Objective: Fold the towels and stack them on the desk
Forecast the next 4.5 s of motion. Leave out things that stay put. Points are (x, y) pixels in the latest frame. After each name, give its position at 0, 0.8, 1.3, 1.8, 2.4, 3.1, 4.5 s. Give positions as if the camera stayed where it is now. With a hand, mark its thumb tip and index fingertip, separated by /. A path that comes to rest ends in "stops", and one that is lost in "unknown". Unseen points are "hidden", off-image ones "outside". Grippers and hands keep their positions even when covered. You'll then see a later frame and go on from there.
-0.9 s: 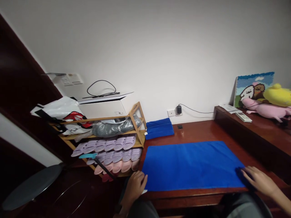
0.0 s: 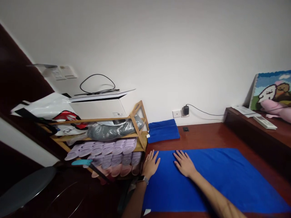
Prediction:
left hand: (159, 158)/(158, 151) (158, 158)/(156, 150) (158, 158)/(155, 150) (158, 157)/(154, 150) (158, 157)/(155, 150) (158, 157)/(155, 150) (164, 185)/(163, 172)
right hand: (176, 161)/(175, 153) (233, 154)/(234, 147) (191, 153)/(191, 145) (223, 155)/(224, 148) (213, 150)/(213, 144) (231, 152)/(233, 146) unknown

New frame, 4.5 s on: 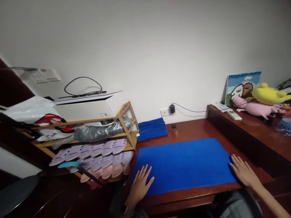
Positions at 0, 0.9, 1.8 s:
left hand: (151, 177)/(151, 166) (149, 154)/(147, 148) (226, 163)/(227, 167)

